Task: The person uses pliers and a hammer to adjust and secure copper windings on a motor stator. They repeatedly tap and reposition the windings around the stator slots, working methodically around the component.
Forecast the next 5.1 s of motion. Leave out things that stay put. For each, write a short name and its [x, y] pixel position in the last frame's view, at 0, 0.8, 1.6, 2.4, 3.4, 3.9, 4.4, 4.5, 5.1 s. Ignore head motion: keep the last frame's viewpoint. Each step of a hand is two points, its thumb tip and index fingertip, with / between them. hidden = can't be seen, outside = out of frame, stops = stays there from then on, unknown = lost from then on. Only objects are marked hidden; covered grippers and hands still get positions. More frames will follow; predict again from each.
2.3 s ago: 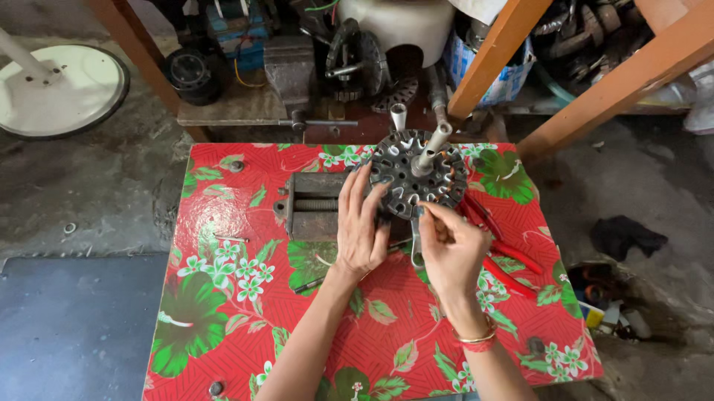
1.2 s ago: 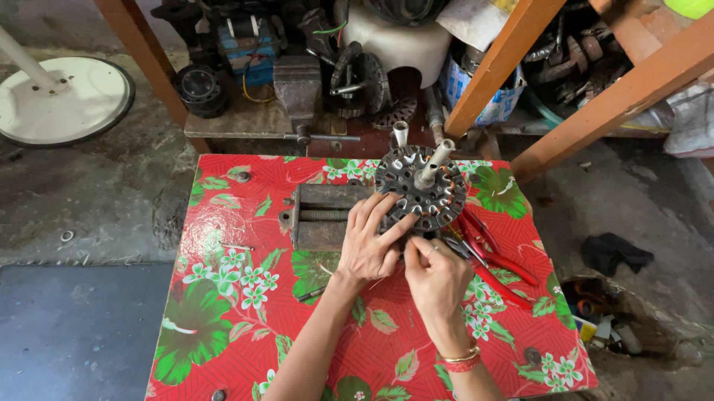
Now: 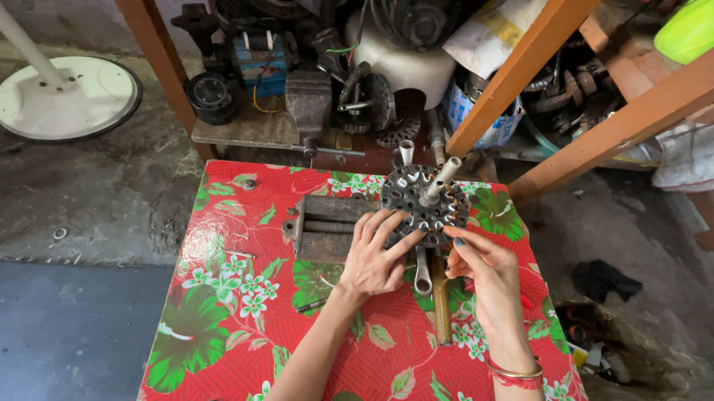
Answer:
thin copper wire: [445, 228] [429, 247] [432, 251] [435, 251] [433, 249] [408, 253] [393, 350] [391, 352] [432, 240]
left hand: [401, 261]/[421, 229] [408, 260]/[427, 229] [404, 260]/[423, 230] [404, 260]/[423, 229] [402, 262]/[413, 225] [396, 257]/[413, 228] [406, 267]/[421, 247] [411, 264]/[425, 241] [404, 262]/[416, 220]
right hand: [459, 243]/[448, 230] [420, 257]/[430, 219] [432, 257]/[434, 253] [436, 259]/[435, 256] [443, 268]/[439, 245] [413, 262]/[409, 240] [421, 268]/[411, 241] [415, 270]/[405, 240] [439, 247]/[423, 255]

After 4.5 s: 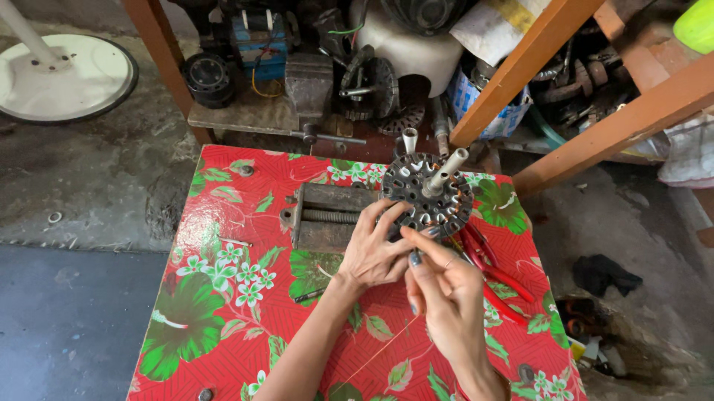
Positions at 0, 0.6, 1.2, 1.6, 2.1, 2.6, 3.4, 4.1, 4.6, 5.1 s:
thin copper wire: [388, 343] [433, 231] [428, 223] [419, 234] [417, 234] [404, 225] [398, 212] [399, 210] [393, 220] [425, 218]
left hand: [410, 255]/[426, 232] [403, 253]/[417, 210] [403, 256]/[417, 213] [399, 259]/[412, 221] [397, 258]/[411, 219] [388, 243]/[400, 207] [401, 198]/[397, 189] [390, 182]/[399, 174] [389, 195]/[399, 181] [393, 198]/[401, 186]
right hand: [415, 261]/[406, 231] [440, 238]/[423, 246] [431, 236]/[430, 221] [425, 246]/[422, 230] [424, 248]/[422, 231] [411, 240]/[408, 221] [404, 225]/[401, 203] [402, 224]/[400, 210] [396, 234]/[393, 220] [432, 226]/[431, 217]

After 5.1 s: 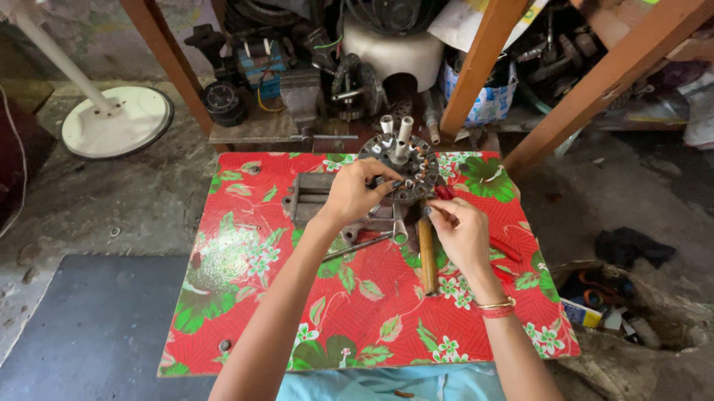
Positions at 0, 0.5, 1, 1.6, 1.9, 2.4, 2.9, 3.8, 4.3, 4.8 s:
thin copper wire: [425, 204] [414, 187] [405, 183] [399, 205] [398, 209] [418, 201] [416, 192] [402, 191] [403, 204] [395, 210]
right hand: [432, 211]/[431, 202] [428, 196]/[416, 189] [412, 203]/[405, 181] [399, 213]/[398, 203] [402, 217]/[400, 209] [422, 206]/[421, 201] [434, 198]/[419, 196] [405, 209]/[403, 188] [407, 221]/[404, 209] [399, 221]/[396, 210]

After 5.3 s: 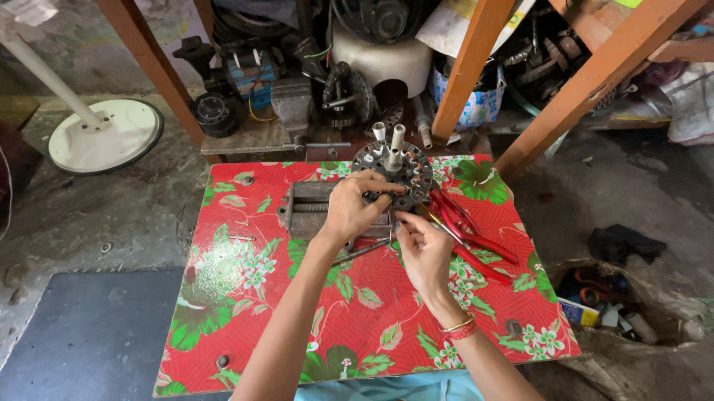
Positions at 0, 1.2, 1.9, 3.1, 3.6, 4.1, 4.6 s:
thin copper wire: [395, 213] [394, 222] [427, 209] [450, 195] [413, 175] [417, 191] [397, 219]
left hand: [385, 200]/[400, 187] [387, 200]/[402, 189] [388, 201]/[402, 188] [388, 201]/[404, 189] [407, 205]/[401, 187] [396, 182]/[395, 172] [391, 195]/[401, 187]
right hand: [400, 229]/[398, 215] [400, 231]/[397, 220] [435, 210]/[432, 216] [477, 195]/[464, 198] [429, 187]/[411, 174] [434, 202]/[420, 190] [409, 234]/[399, 218]

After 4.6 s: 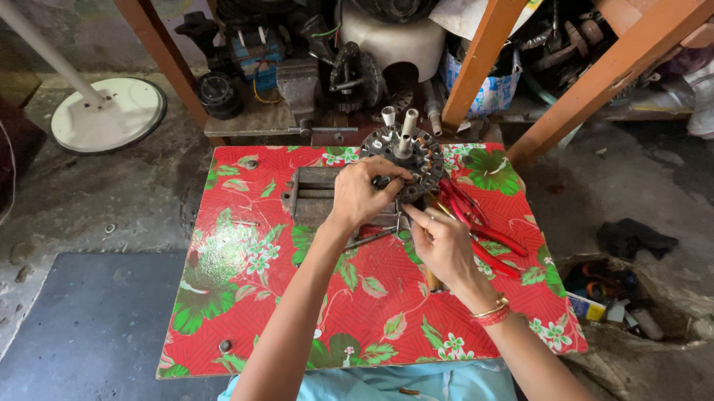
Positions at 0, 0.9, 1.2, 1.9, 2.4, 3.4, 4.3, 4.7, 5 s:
thin copper wire: [403, 207] [442, 186] [432, 184] [438, 193] [423, 181] [411, 171] [418, 201] [436, 195] [439, 191]
right hand: [414, 222]/[405, 206] [452, 192]/[445, 197] [446, 193]/[436, 187] [458, 204]/[443, 196] [441, 193]/[425, 184] [417, 194]/[411, 171] [429, 210]/[422, 203] [443, 202]/[439, 199] [448, 197]/[445, 193]

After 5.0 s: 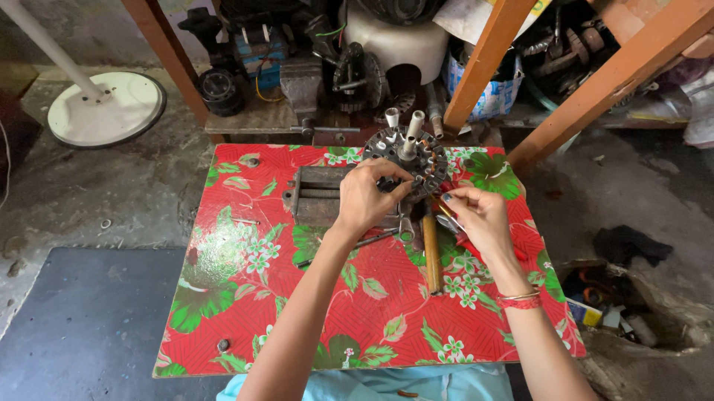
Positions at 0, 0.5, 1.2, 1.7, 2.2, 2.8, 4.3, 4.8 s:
thin copper wire: [440, 194] [442, 187] [420, 180] [409, 200] [404, 205] [403, 207] [428, 185] [425, 186]
right hand: [448, 200]/[445, 196] [467, 194]/[455, 190] [441, 200]/[421, 182] [417, 222]/[414, 199] [411, 224]/[405, 206] [411, 229]/[407, 207] [443, 196]/[430, 190] [438, 204]/[426, 189]

